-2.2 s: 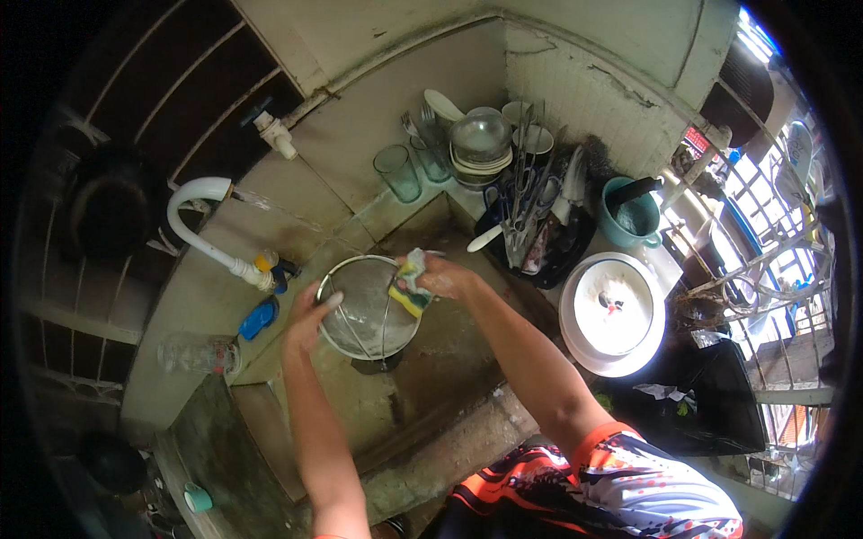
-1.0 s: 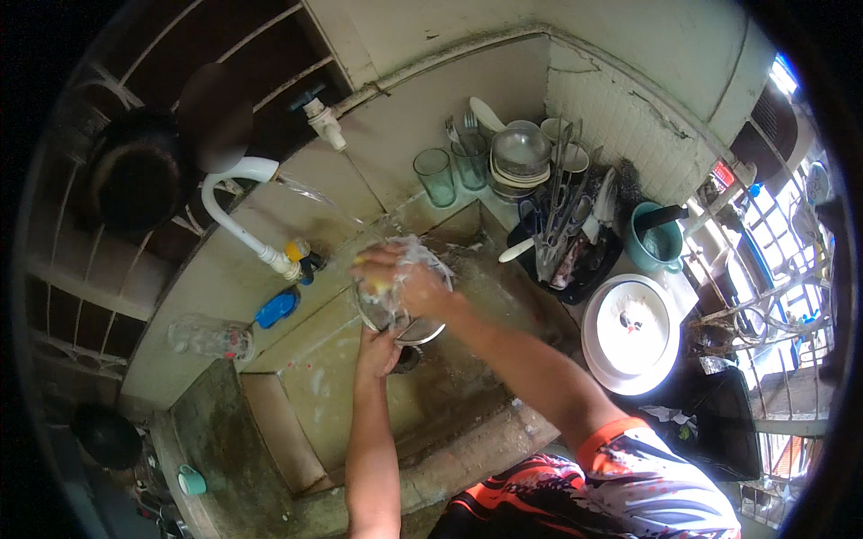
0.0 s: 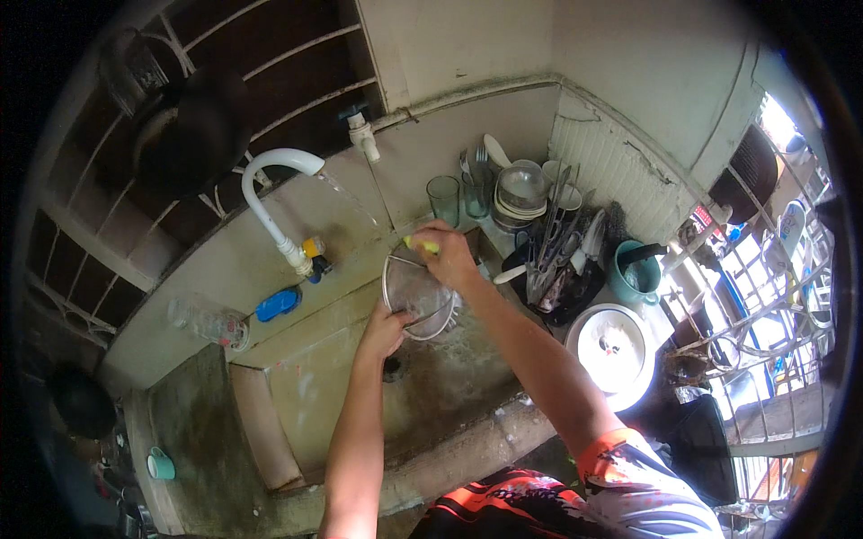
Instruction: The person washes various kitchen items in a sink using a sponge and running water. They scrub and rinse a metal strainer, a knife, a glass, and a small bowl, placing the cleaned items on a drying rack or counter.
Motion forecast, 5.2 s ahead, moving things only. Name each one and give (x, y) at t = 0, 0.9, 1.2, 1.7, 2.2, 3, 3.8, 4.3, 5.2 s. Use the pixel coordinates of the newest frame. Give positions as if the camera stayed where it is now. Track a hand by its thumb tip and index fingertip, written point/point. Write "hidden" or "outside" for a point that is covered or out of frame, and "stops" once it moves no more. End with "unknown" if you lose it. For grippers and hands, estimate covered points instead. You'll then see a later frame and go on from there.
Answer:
round metal mesh strainer: (418, 291) (423, 298) (415, 297) (420, 297) (420, 295) (389, 271) (396, 296) (396, 293) (407, 305)
yellow and green sponge: (423, 245) (424, 240) (409, 263) (412, 245) (412, 254) (421, 223) (419, 252) (422, 250) (426, 259)
left hand: (416, 314)/(408, 282) (419, 325)/(411, 298) (418, 324)/(410, 296) (418, 323)/(411, 295) (419, 316)/(414, 289) (374, 265)/(369, 256) (372, 230)/(369, 253) (371, 228)/(369, 249) (381, 239)/(380, 257)
right hand: (413, 255)/(408, 244) (418, 250)/(415, 242) (412, 263)/(407, 255) (409, 257)/(401, 249) (414, 255)/(406, 248) (408, 224)/(410, 227) (396, 246)/(392, 258) (404, 240)/(396, 249) (406, 253)/(397, 269)

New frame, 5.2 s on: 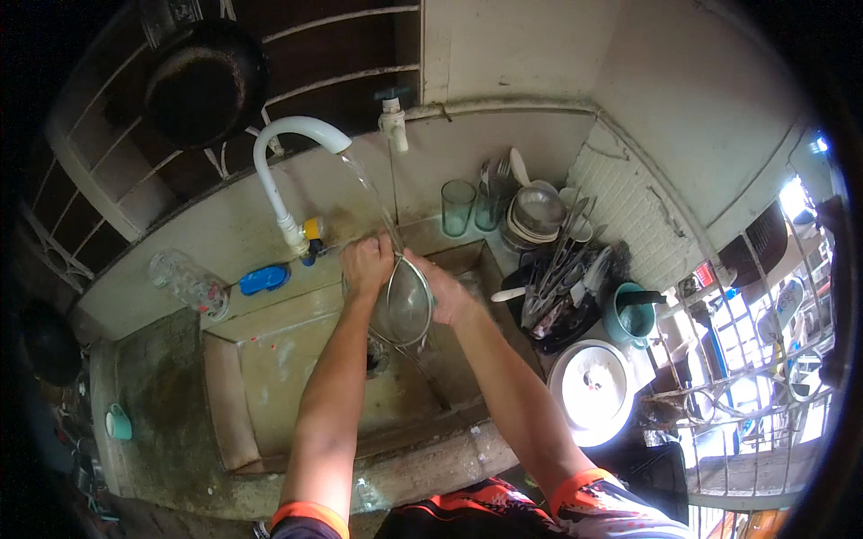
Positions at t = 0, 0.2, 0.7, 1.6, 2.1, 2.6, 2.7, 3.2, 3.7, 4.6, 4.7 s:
round metal mesh strainer: (401, 302) (404, 296) (400, 285) (410, 296) (421, 294) (427, 292) (424, 296) (419, 299) (416, 298) (399, 282) (399, 286)
left hand: (385, 229)/(380, 247) (383, 226)/(379, 246) (372, 221)/(368, 241) (384, 230)/(383, 246) (390, 231)/(390, 249) (385, 233)/(390, 249) (386, 234)/(390, 251) (389, 235)/(392, 250) (385, 231)/(386, 247) (385, 238)/(382, 252) (397, 256)/(390, 259)
right hand: (410, 249)/(397, 263) (422, 237)/(410, 251) (422, 254)/(410, 255) (416, 259)/(408, 262) (420, 273)/(412, 264) (422, 261)/(414, 260) (419, 260)/(411, 260) (421, 266)/(412, 265) (421, 266)/(413, 266) (412, 268)/(421, 249) (412, 269)/(420, 251)

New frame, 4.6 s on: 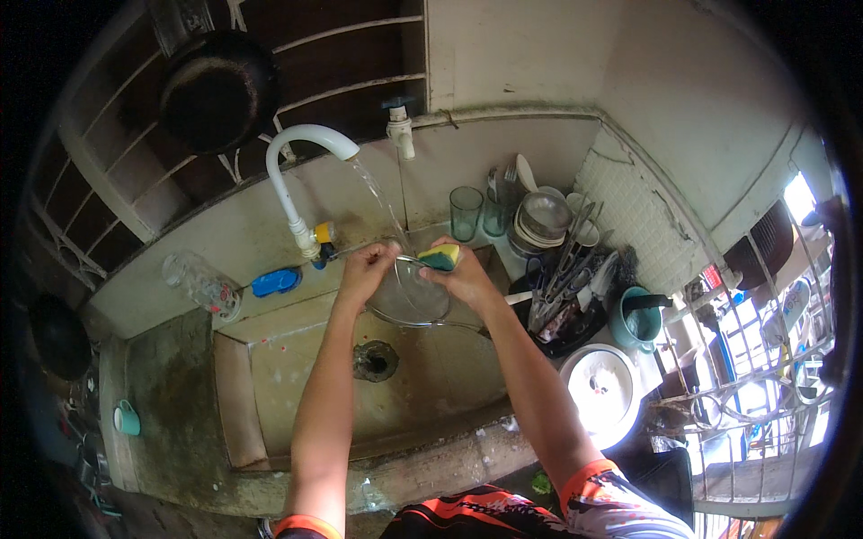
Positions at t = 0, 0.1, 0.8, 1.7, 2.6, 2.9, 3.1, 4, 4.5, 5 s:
round metal mesh strainer: (407, 290) (407, 293) (407, 303) (405, 300) (425, 273) (442, 281) (440, 282) (441, 284) (437, 286) (434, 282)
yellow and green sponge: (438, 257) (437, 260) (435, 262) (440, 262) (429, 279) (431, 277) (462, 280) (498, 282) (496, 284) (497, 289)
left hand: (394, 247)/(391, 260) (406, 264)/(399, 267) (407, 276)/(403, 270) (406, 270)/(406, 271) (401, 282)/(400, 262) (395, 275)/(398, 271) (392, 264)/(395, 266) (410, 254)/(406, 255) (405, 250)/(401, 256) (404, 248)/(402, 244)
right hand: (421, 276)/(429, 257) (420, 277)/(429, 260) (422, 281)/(429, 261) (427, 276)/(425, 262) (405, 282)/(411, 272) (410, 281)/(414, 270) (451, 285)/(458, 267) (481, 283)/(486, 273) (473, 282)/(475, 279) (468, 286)/(468, 277)

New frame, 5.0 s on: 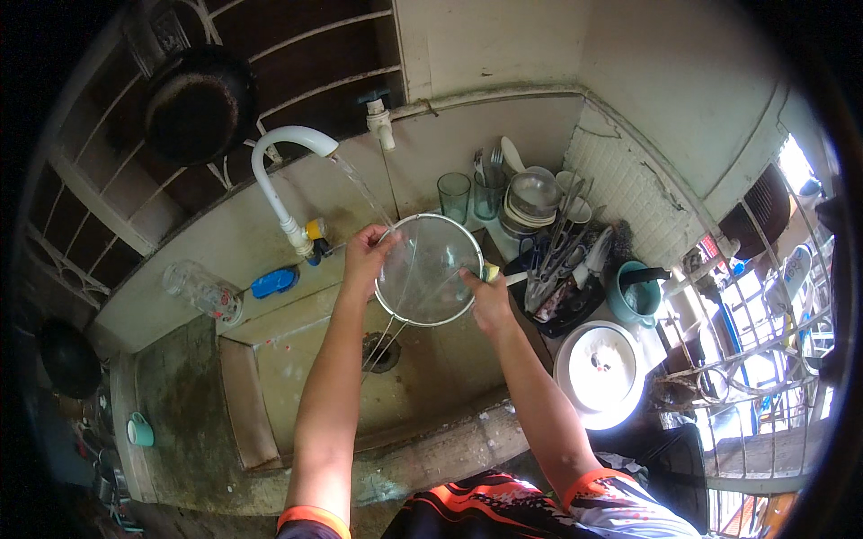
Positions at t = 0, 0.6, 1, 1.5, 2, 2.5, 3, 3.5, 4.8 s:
round metal mesh strainer: (427, 269) (426, 273) (433, 275) (447, 278) (444, 275) (438, 297) (403, 329) (415, 339) (388, 333)
yellow and green sponge: (491, 272) (483, 273) (492, 274) (505, 260) (501, 289) (441, 348) (434, 285) (438, 288) (425, 402)
left hand: (396, 238)/(394, 235) (386, 241)/(389, 238) (396, 239)/(400, 240) (422, 248)/(425, 248) (411, 233)/(405, 218) (411, 274)/(413, 256) (394, 304)/(397, 292) (408, 310)/(405, 305) (364, 367)/(360, 365)
right hand: (461, 271)/(461, 263) (460, 272)/(461, 266) (468, 275)/(469, 268) (484, 265)/(490, 253) (483, 294)/(487, 261) (442, 354)/(430, 331) (416, 310)/(415, 289) (421, 312)/(423, 299) (415, 399)/(418, 361)

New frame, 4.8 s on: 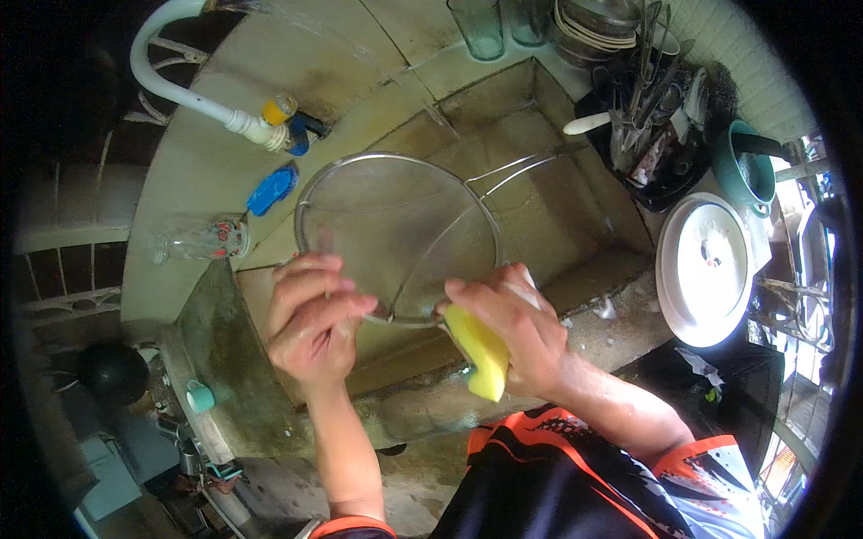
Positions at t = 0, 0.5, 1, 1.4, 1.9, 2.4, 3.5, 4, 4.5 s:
round metal mesh strainer: (399, 239) (382, 287) (359, 322) (404, 330) (399, 318) (421, 297) (434, 295) (441, 270) (405, 96)
yellow and green sponge: (476, 350) (502, 408) (493, 416) (494, 422) (453, 232) (472, 221) (491, 230) (497, 197) (452, 81)
left hand: (372, 301)/(365, 301) (393, 415)/(399, 428) (406, 465)/(412, 478) (387, 457)/(386, 473) (347, 290)/(332, 283) (381, 263)/(372, 258) (390, 257)/(381, 253) (402, 215)/(400, 226) (403, 106)/(377, 98)
right hand: (461, 336)/(454, 287) (465, 396)/(460, 396) (464, 409)/(466, 408) (464, 408)/(466, 416) (404, 292)/(410, 253) (426, 284)/(442, 244) (448, 279)/(443, 242) (446, 226)/(456, 215) (419, 82)/(415, 81)

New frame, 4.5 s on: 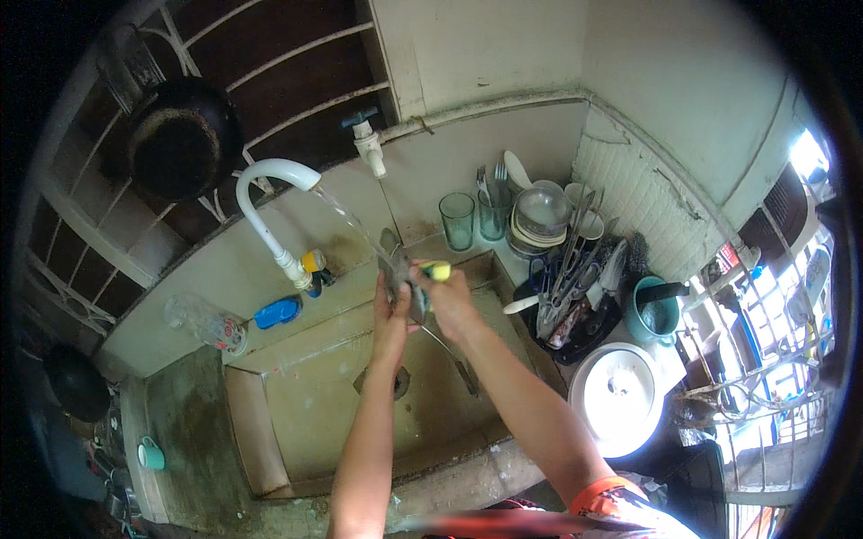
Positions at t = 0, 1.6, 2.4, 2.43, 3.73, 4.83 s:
round metal mesh strainer: (401, 276) (430, 313) (434, 340) (444, 344) (416, 301) (429, 334)
yellow and green sponge: (433, 272) (417, 316) (436, 309) (427, 306) (439, 287) (415, 280)
left hand: (398, 284)/(380, 270) (411, 351)/(403, 333) (410, 372)/(403, 351) (415, 375)/(409, 352) (409, 327)/(444, 349) (417, 364)/(412, 361)
right hand: (412, 270)/(409, 267) (422, 330)/(430, 309) (432, 335)/(428, 322) (433, 328)/(429, 316) (436, 288)/(447, 278) (403, 293)/(417, 295)

